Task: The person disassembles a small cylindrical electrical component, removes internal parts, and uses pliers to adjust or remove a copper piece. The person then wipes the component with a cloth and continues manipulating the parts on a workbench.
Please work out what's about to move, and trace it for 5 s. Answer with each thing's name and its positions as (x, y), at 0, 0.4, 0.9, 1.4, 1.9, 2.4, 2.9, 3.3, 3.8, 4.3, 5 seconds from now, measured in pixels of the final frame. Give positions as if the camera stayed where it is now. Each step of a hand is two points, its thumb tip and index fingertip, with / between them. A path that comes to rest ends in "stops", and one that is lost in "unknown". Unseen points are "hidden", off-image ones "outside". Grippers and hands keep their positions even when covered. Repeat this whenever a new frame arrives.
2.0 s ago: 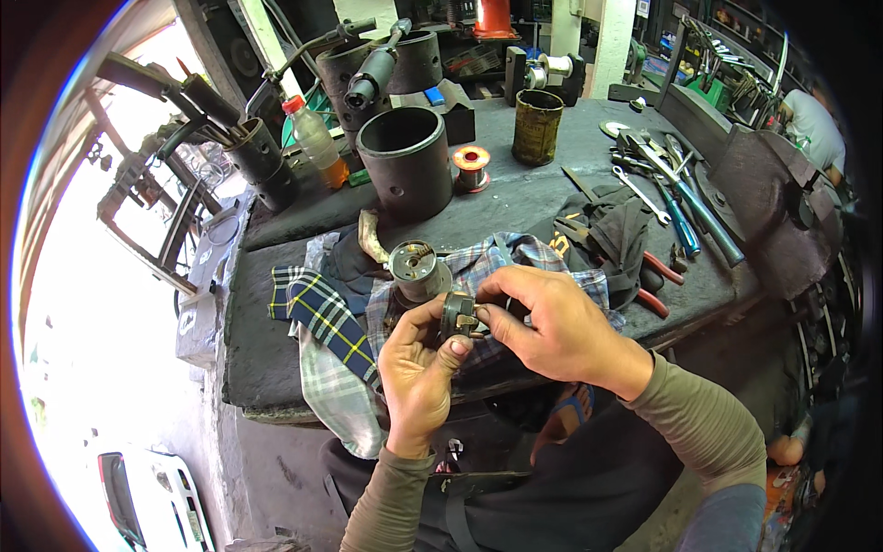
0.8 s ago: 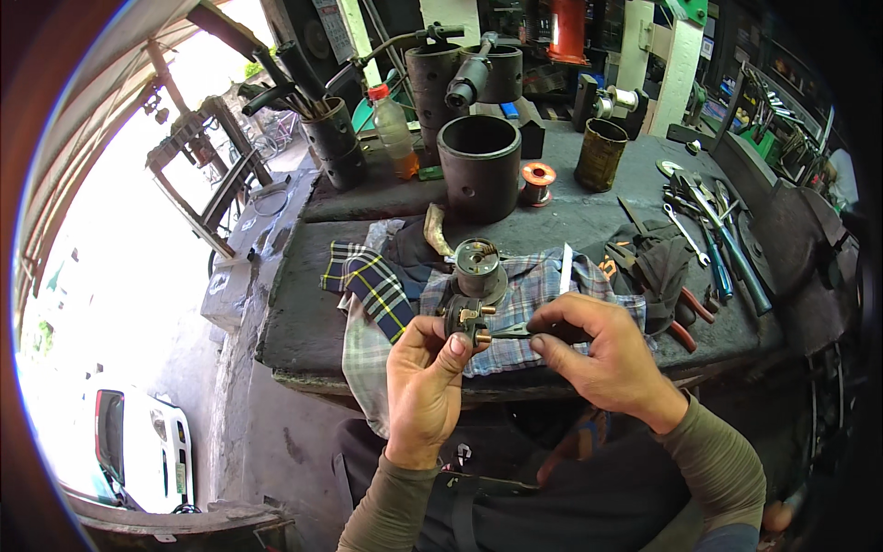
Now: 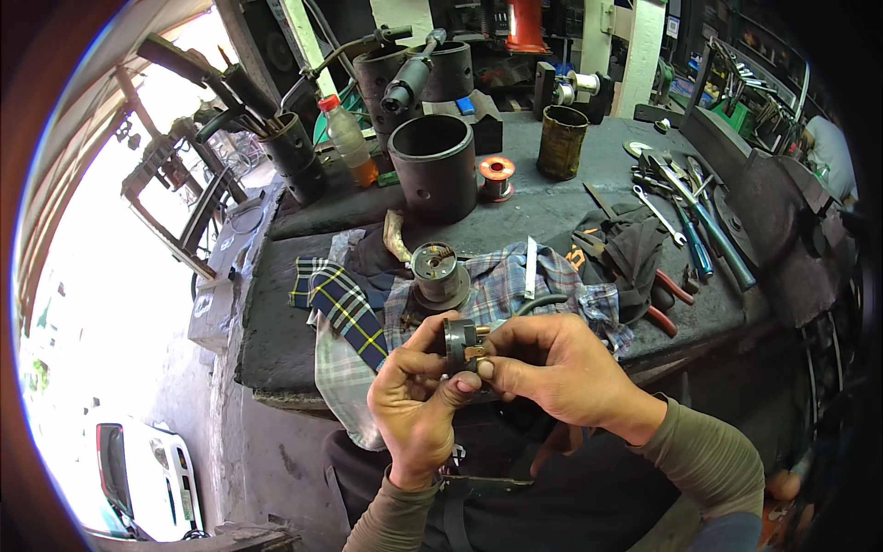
black solenoid cap with copper studs: (464, 344) (464, 343) (463, 341) (465, 338) (431, 339) (418, 330) (431, 354) (429, 369) (427, 377) (418, 366) (413, 378)
needle-nose pliers with black and orange handles: (521, 309) (521, 309) (521, 309) (521, 309) (511, 325) (545, 314) (527, 359) (525, 367) (529, 380) (531, 366) (520, 379)
left hand: (476, 376)/(445, 365) (469, 367)/(452, 355) (471, 364)/(457, 340) (470, 359)/(458, 340) (381, 333)/(435, 324) (385, 338)/(421, 312) (415, 377)/(427, 312) (414, 400)/(427, 324) (434, 411)/(420, 335) (437, 400)/(397, 325) (434, 411)/(402, 335)
right hand: (479, 367)/(475, 367) (483, 362)/(481, 361) (478, 359)/(479, 360) (482, 353)/(484, 352) (533, 338)/(539, 321) (547, 340)/(569, 322) (554, 379)/(554, 351) (542, 422)/(554, 355) (553, 446)/(555, 379) (551, 446)/(554, 364) (543, 411)/(544, 368)

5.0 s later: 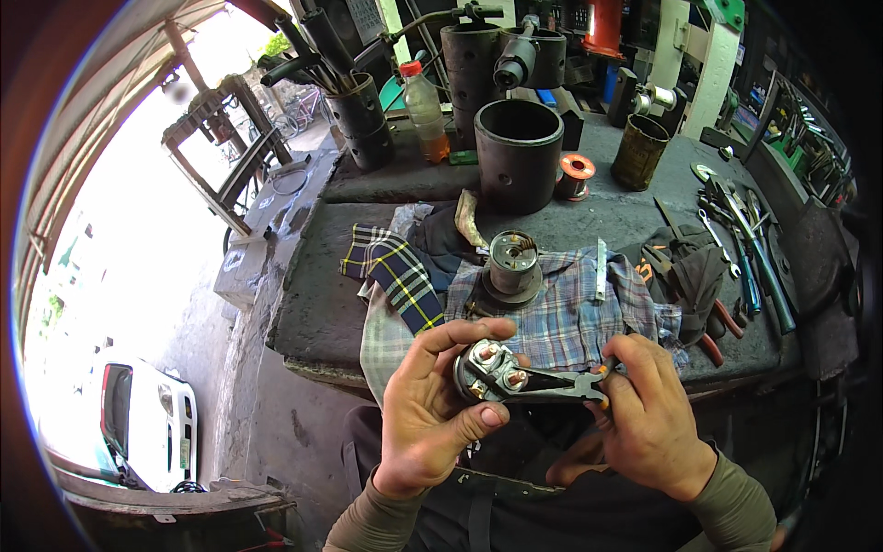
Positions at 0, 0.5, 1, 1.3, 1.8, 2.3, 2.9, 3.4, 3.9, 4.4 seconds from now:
black solenoid cap with copper studs: (488, 373) (488, 384) (499, 389) (488, 389) (477, 388) (484, 359) (520, 350) stops
needle-nose pliers with black and orange handles: (586, 386) (584, 396) (595, 410) (583, 414) (590, 395) (589, 407) (592, 376) (579, 380) stops
left hand: (512, 412)/(478, 323) (527, 428)/(488, 334) (517, 429)/(507, 349) (431, 324)/(513, 341) (455, 331)/(487, 352) (479, 294)/(486, 295) (505, 307)/(497, 275) (495, 317)/(516, 323) stops
right hand: (596, 422)/(608, 379) (591, 450)/(606, 393) (597, 449)/(620, 410) (585, 456)/(620, 408) (615, 420)/(620, 400) (588, 444)/(607, 428) (609, 406)/(626, 384) (597, 405)/(615, 382) (605, 404)/(619, 383) (605, 402)/(619, 381)

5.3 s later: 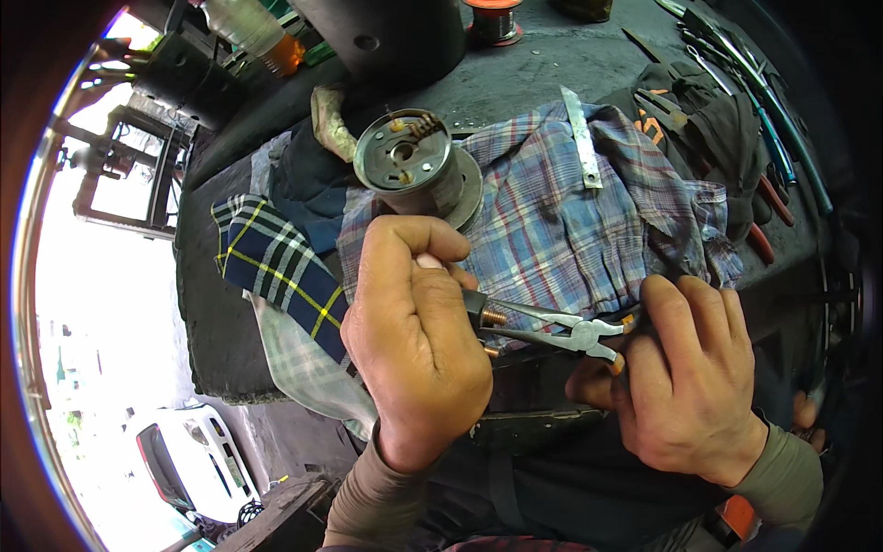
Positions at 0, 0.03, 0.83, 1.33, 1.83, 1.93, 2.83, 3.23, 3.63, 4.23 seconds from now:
black solenoid cap with copper studs: (477, 313) (477, 313) (470, 317) (460, 309) (459, 306) (460, 307) (462, 318) (458, 315) (499, 276) (480, 282)
needle-nose pliers with black and orange handles: (589, 337) (588, 336) (581, 346) (578, 333) (574, 324) (574, 325) (571, 344) (573, 356) (621, 301) (561, 226)
navy, white and yellow plaid cloth: (276, 262) (276, 262) (276, 262) (276, 262) (276, 262) (276, 262) (276, 262) (276, 262) (276, 262) (283, 244)
left hand: (416, 257)/(447, 245) (416, 257)/(446, 245) (413, 262)/(445, 253) (401, 252)/(431, 243) (400, 254)/(432, 242) (401, 251)/(433, 240) (419, 258)/(451, 264) (416, 260)/(447, 263) (445, 227)/(450, 213) (308, 272)/(295, 286)
right hand: (618, 361)/(632, 332) (619, 361)/(633, 332) (604, 395)/(620, 367) (591, 416)/(610, 387) (599, 393)/(620, 356) (602, 391)/(622, 352) (601, 395)/(628, 375) (596, 415)/(621, 401) (610, 384)/(632, 364) (620, 259)/(642, 249)

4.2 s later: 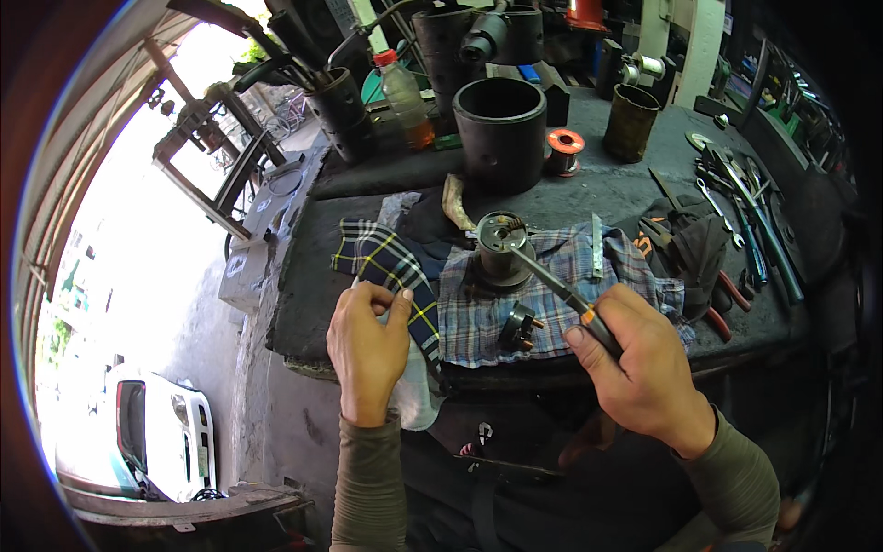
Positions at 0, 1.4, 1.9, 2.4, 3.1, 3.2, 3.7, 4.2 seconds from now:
black solenoid cap with copper studs: (519, 328) (519, 328) (504, 324) (484, 318) (504, 316) (511, 312) (515, 335) (520, 335)
needle-nose pliers with black and orange handles: (574, 302) (583, 350) (602, 367) (622, 363) (568, 362) (586, 363) (600, 367) (592, 368)
navy, white and yellow plaid cloth: (389, 269) (376, 327) (452, 291) (462, 298) (476, 288) (480, 285) (495, 286) (503, 283)
left hand: (402, 294)/(386, 301) (326, 346)/(344, 309) (484, 346)/(483, 321) (486, 363)/(466, 275) (466, 309)/(491, 268) (481, 312)/(498, 270) (494, 304)/(500, 273) (495, 298)/(510, 273)
right hand: (607, 328)/(623, 323) (577, 382)/(597, 374) (596, 399)/(619, 394) (607, 398)/(631, 393) (563, 405)/(581, 396) (585, 400)/(604, 382) (618, 403)/(628, 368) (617, 405)/(626, 363)

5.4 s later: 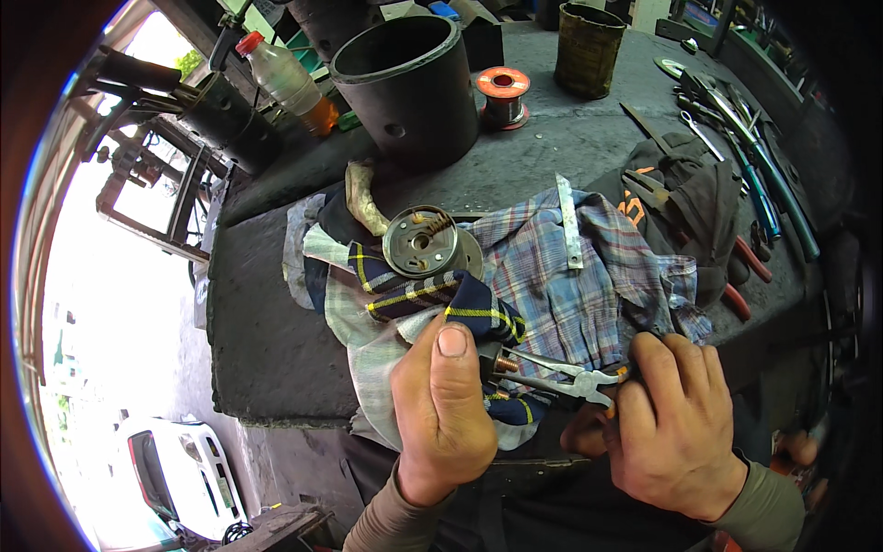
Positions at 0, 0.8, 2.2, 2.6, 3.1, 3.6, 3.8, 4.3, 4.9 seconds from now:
black solenoid cap with copper studs: (493, 367) (504, 368) (501, 366) (502, 367) (501, 368) (502, 368) (481, 361) (459, 358) (480, 362)
needle-nose pliers with black and orange handles: (588, 384) (594, 389) (587, 392) (587, 393) (587, 396) (587, 399) (571, 381) (552, 251) (566, 255)
navy, white and yellow plaid cloth: (441, 308) (450, 309) (448, 309) (450, 308) (447, 309) (448, 311) (427, 303) (416, 300) (418, 302)
left hand: (441, 326)/(497, 329) (463, 322)/(489, 353) (457, 322)/(476, 365) (459, 323)/(475, 367) (462, 320)/(485, 353) (466, 330)/(482, 350) (433, 318)/(469, 335) (407, 309)/(465, 304) (428, 329)/(480, 330)
right hand: (610, 409)/(637, 394) (591, 420)/(623, 358) (586, 423)/(613, 376) (589, 426)/(613, 377) (588, 428)/(609, 385) (588, 429)/(612, 384) (583, 415)/(592, 361) (568, 331)/(551, 286) (519, 385)/(502, 357)

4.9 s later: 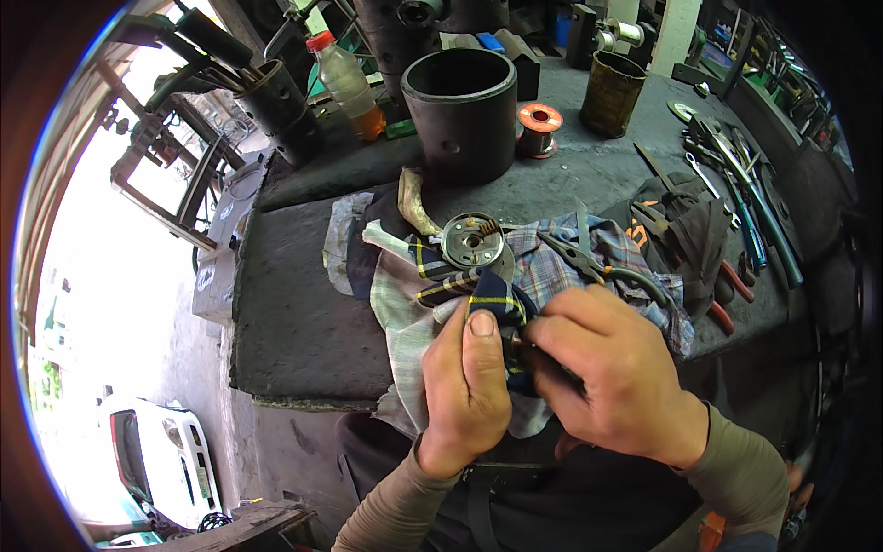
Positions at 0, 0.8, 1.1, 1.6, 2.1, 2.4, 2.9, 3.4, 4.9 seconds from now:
black solenoid cap with copper studs: (513, 345) (485, 326) (477, 325) (496, 336) (521, 285) (495, 346) (494, 352) (493, 352) (484, 350)
needle-nose pliers with black and orange handles: (586, 264) (592, 268) (596, 263) (675, 241) (638, 386) (601, 373) (586, 380) (580, 378) (566, 382)
left hand: (472, 314)/(509, 323) (433, 301)/(471, 271) (418, 291)/(461, 264) (449, 292)/(489, 265) (491, 275)/(524, 268) (456, 308)/(474, 277) (451, 311)/(486, 300) (437, 311)/(478, 288) (425, 325)/(469, 296)
right hand: (541, 370)/(531, 341) (631, 323)/(637, 287) (616, 304)/(634, 281) (700, 256)/(687, 264) (608, 391)/(640, 386) (609, 404)/(626, 381) (620, 407)/(631, 370) (603, 413)/(636, 369) (593, 424)/(620, 382)

